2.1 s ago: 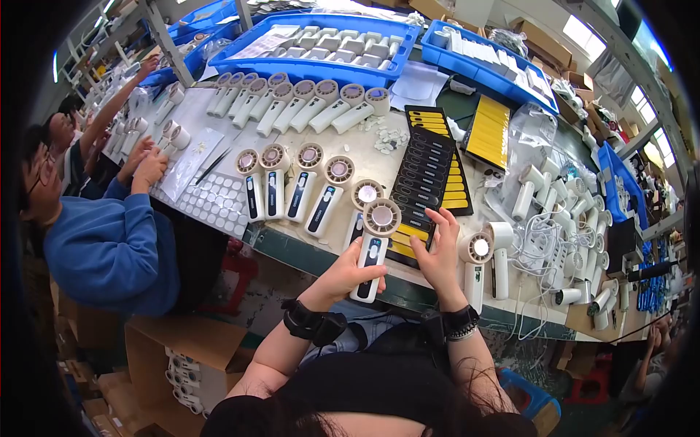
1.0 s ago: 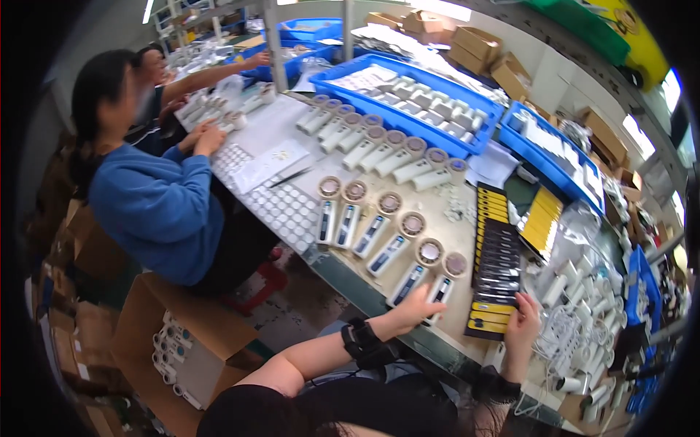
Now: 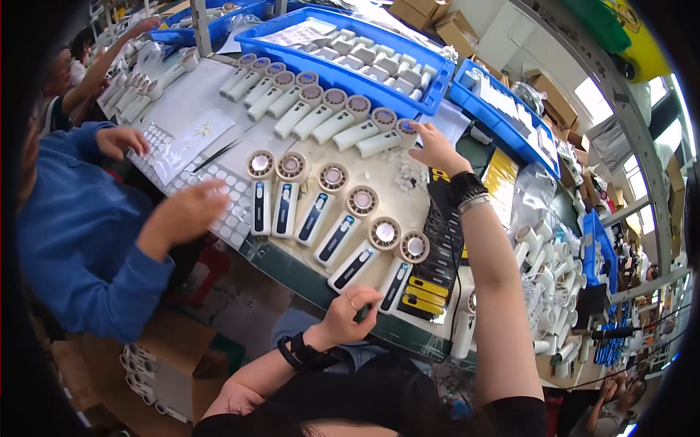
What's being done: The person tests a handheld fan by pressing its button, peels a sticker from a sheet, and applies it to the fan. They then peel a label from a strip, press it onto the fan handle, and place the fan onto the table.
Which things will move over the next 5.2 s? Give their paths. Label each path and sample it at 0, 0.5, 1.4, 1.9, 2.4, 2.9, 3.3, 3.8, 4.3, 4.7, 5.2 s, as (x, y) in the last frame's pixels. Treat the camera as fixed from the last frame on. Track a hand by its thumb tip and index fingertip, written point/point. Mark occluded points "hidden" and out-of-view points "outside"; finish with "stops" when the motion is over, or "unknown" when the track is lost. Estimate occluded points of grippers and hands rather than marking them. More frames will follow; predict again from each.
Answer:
white handheld fan: (388, 140) (392, 138) (360, 287) (312, 275) (326, 249) (371, 274) (390, 278) (390, 277) (379, 271) (383, 281) (347, 249)
small white button cap: hidden hidden hidden hidden hidden (475, 218) (459, 266) (416, 295) hidden hidden hidden
left hand: (374, 308)/(379, 297) (372, 310)/(377, 299) (361, 283)/(379, 285) (309, 267)/(332, 266) (301, 242)/(307, 245) (381, 301)/(382, 292) (400, 302)/(403, 276) (402, 294)/(405, 268) (393, 303)/(396, 265) (399, 299)/(397, 260) (377, 284)/(373, 241)
right hand: (414, 150)/(410, 124) (411, 142)/(411, 118) (429, 207)/(422, 193) (378, 182)/(384, 188) (409, 178)/(406, 173) (481, 220)/(471, 204) (467, 266)/(455, 253) (424, 290)/(425, 280) (421, 281)/(423, 272) (431, 286)/(432, 274) (399, 252)/(400, 235)

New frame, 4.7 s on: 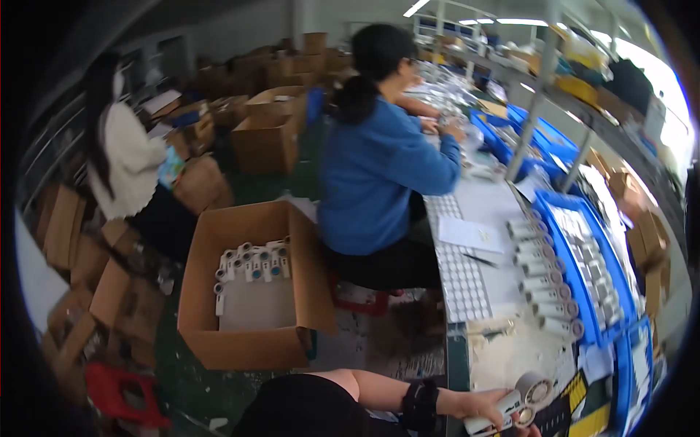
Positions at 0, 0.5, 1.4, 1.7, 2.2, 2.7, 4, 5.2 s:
white handheld fan with dark label: hidden hidden (521, 359) (522, 365) (522, 363) (524, 376) (532, 351) hidden
white handheld fan: (512, 404) (516, 374) (476, 344) (482, 355) (472, 374) (473, 379) (499, 395) (520, 383)
small white button cap: hidden hidden hidden (526, 365) hidden hidden (514, 418) hidden
left hand: (502, 423)/(521, 404) (500, 407)/(521, 384) (477, 362)/(484, 343) (483, 373)/(490, 354) (473, 390)/(478, 377) (474, 393)/(479, 383) (493, 413)/(506, 401) (510, 407)/(521, 393)
right hand: outside/(519, 432) (515, 408)/(524, 400) (522, 365)/(526, 360) (528, 371)/(532, 365) (518, 370)/(521, 369) (515, 384)/(518, 377) (518, 418)/(521, 409) (519, 399)/(517, 398)

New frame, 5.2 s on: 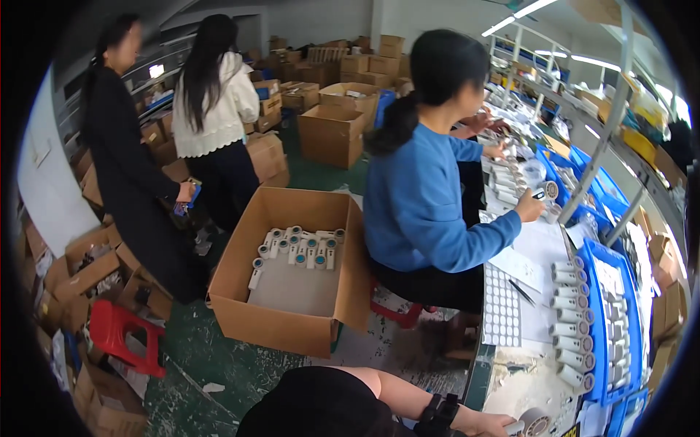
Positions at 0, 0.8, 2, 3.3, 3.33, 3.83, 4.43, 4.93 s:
white handheld fan: (521, 426) outside (506, 433) (508, 436) (508, 436) outside stops
small white button cap: hidden hidden (509, 436) outside outside outside hidden hidden
left hand: outside/(518, 436) outside outside outside outside outside stops
right hand: outside outside outside outside outside outside/(532, 436) outside outside

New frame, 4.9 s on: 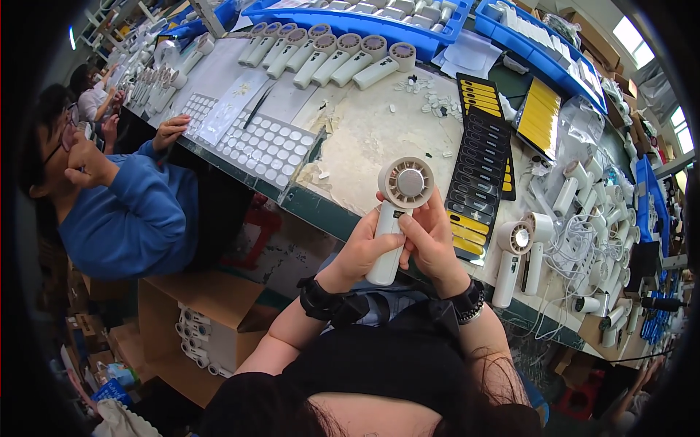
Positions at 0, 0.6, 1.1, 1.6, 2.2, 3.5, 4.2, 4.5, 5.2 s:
white handheld fan: (395, 217) (403, 223) (401, 226) (402, 228) (404, 225) (400, 206) (433, 201) (422, 194) (434, 171)
black and yellow label sheet: (478, 182) (478, 182) (478, 182) (478, 182) (478, 182) (476, 174) (419, 251) (397, 252) (268, 348)
left hand: (403, 237)/(411, 219) (401, 249)/(419, 220) (396, 247)/(415, 222) (396, 253)/(416, 218) (403, 247)/(417, 215) (415, 220)/(415, 205) (445, 218)/(445, 198) (442, 209)/(442, 184) (455, 208)/(447, 179)
right hand: (402, 219)/(420, 167) (411, 238)/(437, 163) (413, 242)/(436, 164) (412, 238)/(433, 165) (407, 232)/(428, 168) (472, 235)/(488, 204) (480, 226)/(490, 200) (481, 218)/(489, 194) (489, 223)/(500, 206)

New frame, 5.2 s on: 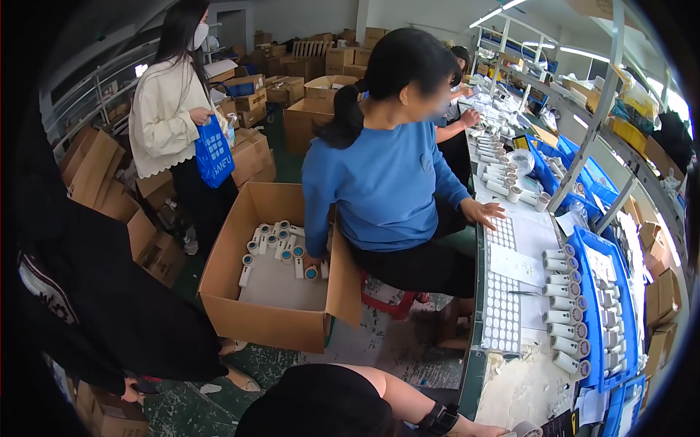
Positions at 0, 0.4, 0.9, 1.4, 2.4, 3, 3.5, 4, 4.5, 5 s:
white handheld fan: (518, 433) outside outside outside outside outside (502, 434) (512, 415) stops
black and yellow label sheet: (558, 426) (558, 426) (558, 426) (558, 426) (530, 433) (542, 428) outside stops
black fan handle label: hidden hidden hidden hidden hidden hidden hidden outside (504, 430) (502, 430)
left hand: outside outside outside outside outside outside outside/(509, 435) (511, 430)/(519, 419) (518, 397)/(522, 416) (519, 400)/(522, 418)
right hand: outside outside outside outside outside outside outside outside outside/(500, 436) outside/(499, 435)

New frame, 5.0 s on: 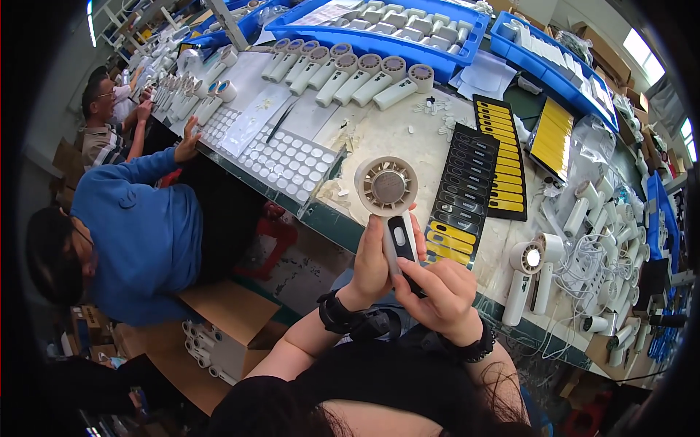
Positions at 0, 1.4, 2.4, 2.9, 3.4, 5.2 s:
small white button cap: (399, 236) (400, 236) (391, 220) (398, 231) (401, 229) hidden
black fan handle label: (404, 249) (404, 248) (394, 237) (400, 245) (402, 247) (398, 241)
left hand: (367, 211)/(412, 202) (388, 214)/(412, 204) (397, 218)/(407, 197) (408, 242)/(416, 200) (409, 236)/(422, 205) (399, 220)/(418, 206)
right hand: (403, 277)/(404, 263) (403, 273)/(404, 260) (396, 284)/(399, 267) (400, 291)/(402, 282) (401, 290)/(402, 283) (396, 286)/(398, 277)

